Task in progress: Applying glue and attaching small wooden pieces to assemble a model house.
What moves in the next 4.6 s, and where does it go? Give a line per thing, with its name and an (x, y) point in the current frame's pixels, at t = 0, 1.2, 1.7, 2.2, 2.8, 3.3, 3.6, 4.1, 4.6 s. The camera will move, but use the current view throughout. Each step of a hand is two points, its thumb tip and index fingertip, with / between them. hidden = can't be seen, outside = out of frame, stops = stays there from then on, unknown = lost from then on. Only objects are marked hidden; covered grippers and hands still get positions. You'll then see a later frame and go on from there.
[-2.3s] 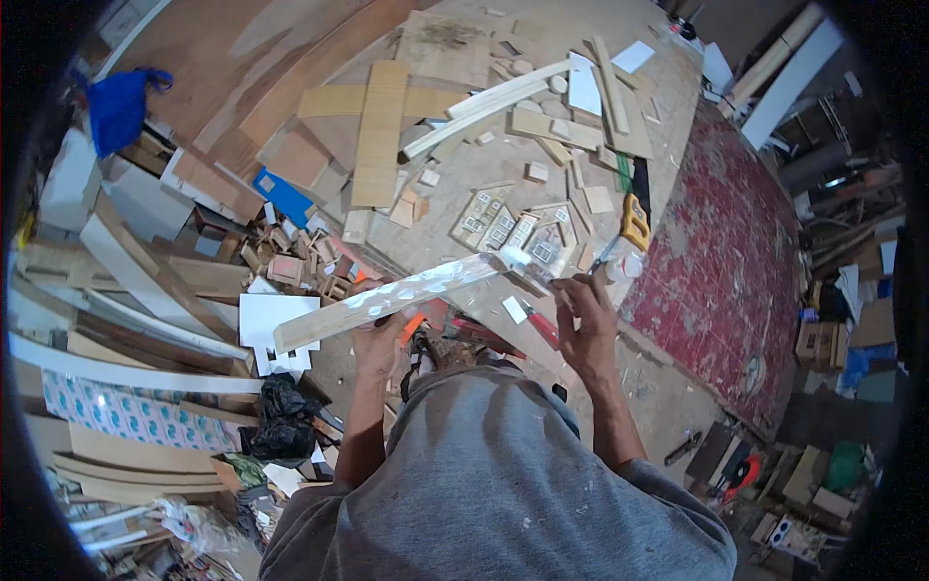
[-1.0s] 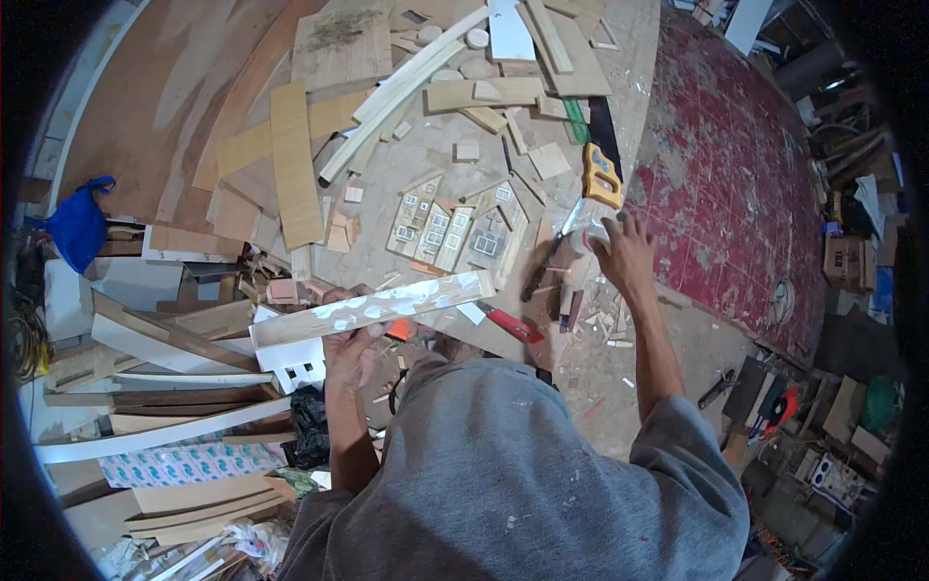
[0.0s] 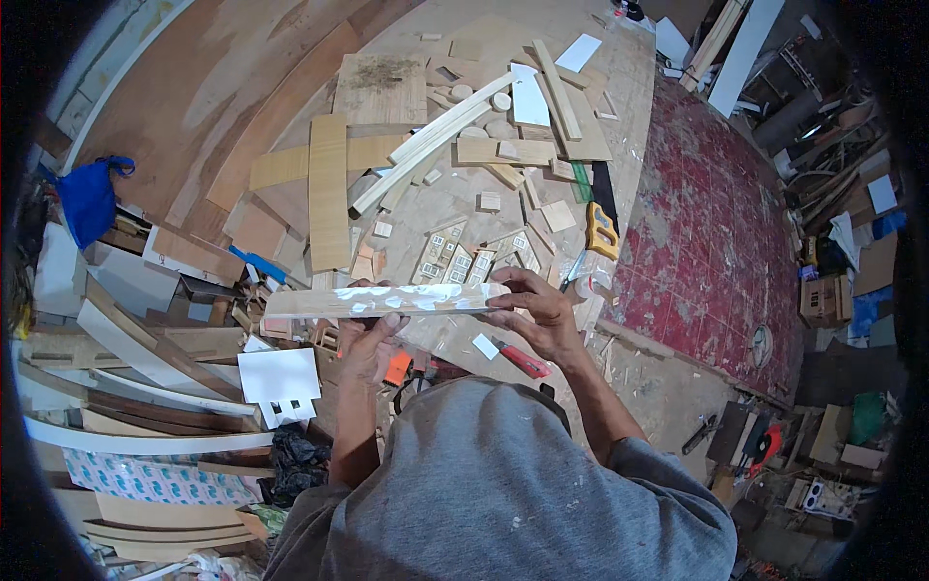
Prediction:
long wooden strip: (386, 301) (366, 324) (363, 328) (358, 344) (371, 350) (368, 346) (366, 345) (364, 343) (381, 353)
left hand: (396, 319)/(371, 286) (418, 327)/(385, 303) (422, 321)/(390, 299) (416, 323)/(399, 310) (418, 326)/(390, 306) (411, 329)/(394, 307) (411, 329)/(387, 301) (400, 342)/(369, 314) (410, 356)/(379, 329)
right hand: (493, 329)/(488, 303) (462, 356)/(435, 311) (449, 361)/(411, 310) (428, 367)/(380, 315) (459, 330)/(421, 303) (454, 348)/(409, 313) (456, 358)/(405, 312) (492, 325)/(458, 295) (498, 347)/(473, 311)

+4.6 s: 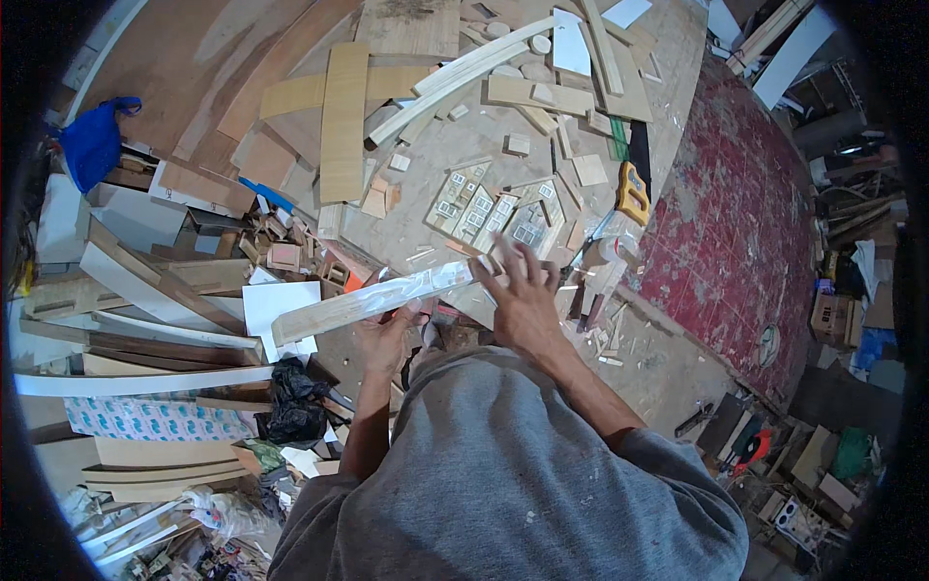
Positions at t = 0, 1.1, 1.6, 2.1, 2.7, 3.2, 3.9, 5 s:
long wooden strip: (385, 296) (411, 277) (412, 281) (455, 269) (462, 261) (453, 268) (443, 265) (422, 258)
left hand: (416, 302)/(386, 270) (445, 283)/(420, 252) (425, 274)/(420, 256) (464, 278)/(435, 261) (468, 271)/(447, 259) (464, 281)/(455, 257) (472, 275)/(460, 245) (460, 266)/(440, 236)
right hand: (512, 303)/(490, 260) (507, 318)/(486, 271) (461, 324)/(432, 277) (517, 304)/(530, 280) (521, 297)/(532, 287) (473, 308)/(474, 264) (462, 320)/(474, 264) (439, 334)/(428, 272)

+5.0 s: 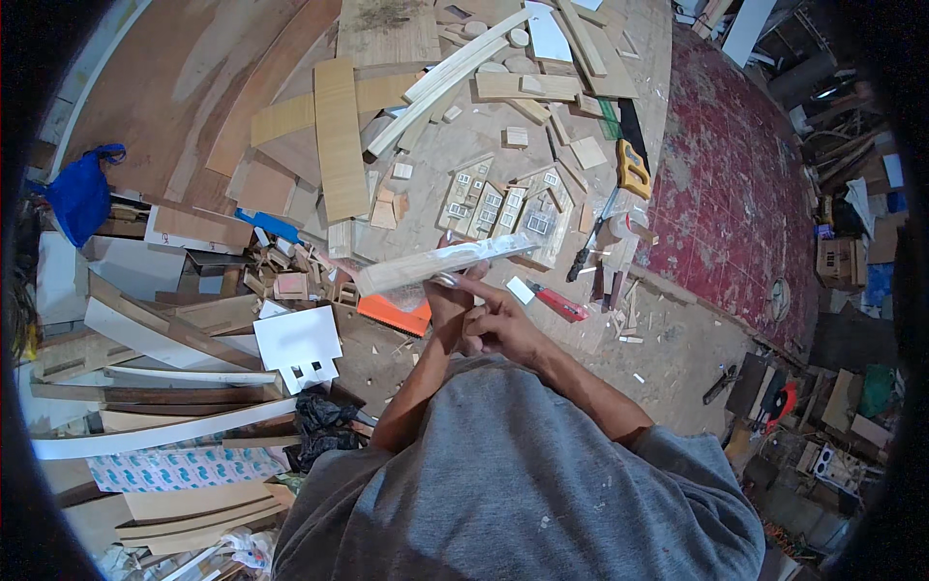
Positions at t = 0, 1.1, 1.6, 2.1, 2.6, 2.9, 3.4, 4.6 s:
long wooden strip: (446, 260) (446, 256) (459, 265) (470, 256) (478, 258) (485, 258) stops
left hand: (485, 262)/(460, 235) (473, 261)/(454, 237) (473, 271)/(463, 264) (481, 263)/(459, 251) (492, 263)/(462, 256) (496, 264)/(469, 258) (494, 261)/(476, 259) (436, 236)/(423, 221)
right hand: (476, 332)/(455, 272) (500, 316)/(494, 253) (536, 292)/(546, 277) (540, 284)/(550, 276) (549, 285)/(564, 276) (552, 285)/(567, 277) (554, 284)/(570, 274) (554, 286)/(570, 270)

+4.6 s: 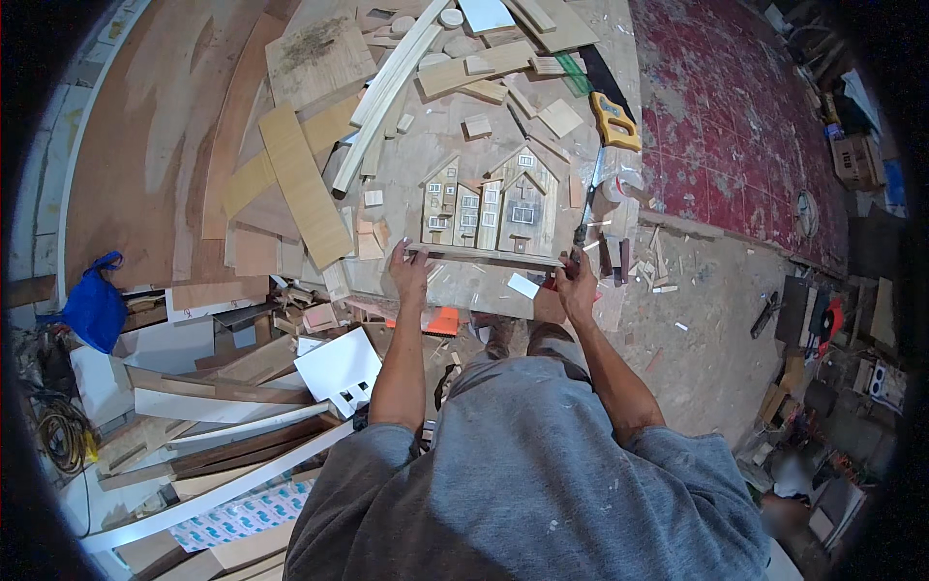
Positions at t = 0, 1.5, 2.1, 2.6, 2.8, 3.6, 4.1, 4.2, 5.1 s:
red utility knife: (550, 283) (556, 283) (575, 283) stops
left hand: (427, 250)/(411, 238) (461, 288)/(460, 275) (474, 257)/(470, 260) (486, 249)/(471, 258) (484, 249)/(472, 256) (483, 251)/(473, 260) (485, 252)/(471, 262) (484, 252)/(475, 262) (485, 249)/(479, 260)
right hand: (560, 270)/(574, 248) (560, 293)/(577, 264) (544, 267)/(558, 229) (545, 268)/(558, 224) (547, 269)/(558, 223) (557, 272)/(559, 237) (560, 247)/(569, 204) (562, 226)/(573, 188) (555, 251)/(559, 220)

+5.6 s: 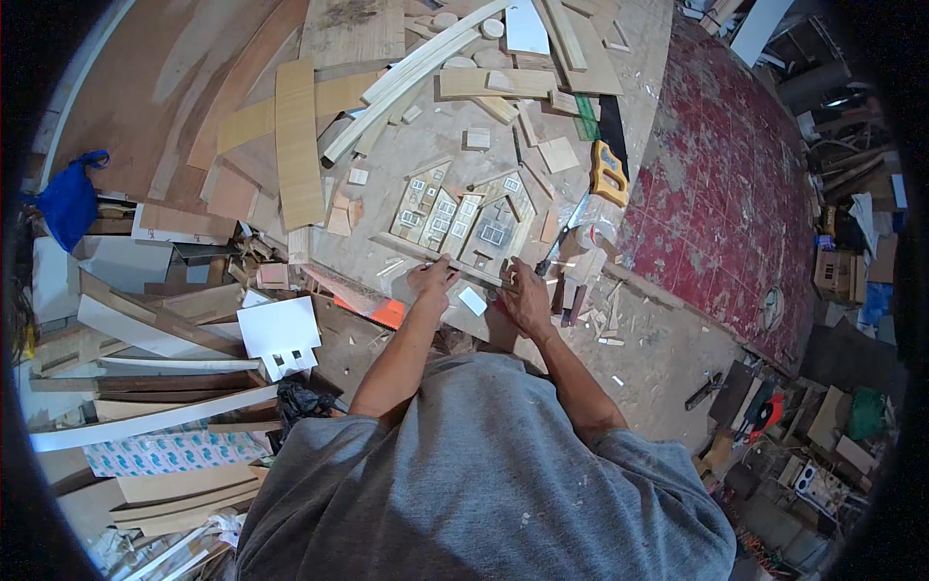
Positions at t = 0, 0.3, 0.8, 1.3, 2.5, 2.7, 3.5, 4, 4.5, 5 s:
left hand: (449, 255)/(435, 262) (448, 256)/(431, 263) (449, 256)/(437, 263) (449, 257)/(428, 258) (450, 259)/(430, 266) (450, 259)/(430, 266) (447, 262)/(432, 266) (459, 270)/(443, 272) (459, 273)/(441, 274) (464, 281)/(450, 278)
right hand: (503, 291)/(515, 258) (503, 289)/(514, 258) (503, 289)/(513, 260) (502, 288)/(516, 255) (492, 181)/(485, 154) (459, 191)/(454, 172) (454, 190)/(460, 170) (511, 170)/(507, 152) stops

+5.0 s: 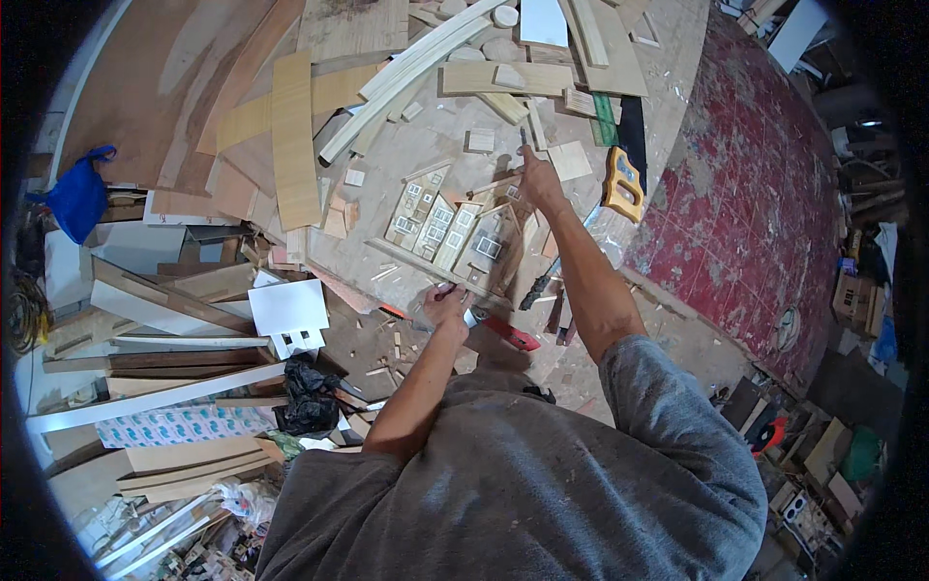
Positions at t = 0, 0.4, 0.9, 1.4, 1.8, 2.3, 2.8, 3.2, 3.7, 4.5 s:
left hand: (462, 288)/(448, 284) (462, 287)/(448, 285) (450, 280)/(437, 278) (450, 277)/(437, 277) (423, 277)/(414, 275) (398, 200)/(400, 190) (403, 193)/(405, 184) (418, 260)/(427, 213) (420, 268)/(445, 227) (418, 265)/(457, 210)
right hand: (519, 175)/(520, 150) (517, 172)/(520, 156) (516, 177)/(518, 153) (515, 179)/(517, 155) (526, 186)/(533, 148) (543, 309)/(564, 278) (520, 311)/(538, 287) (498, 308)/(517, 274) (494, 301)/(509, 261) (498, 297)/(510, 266)

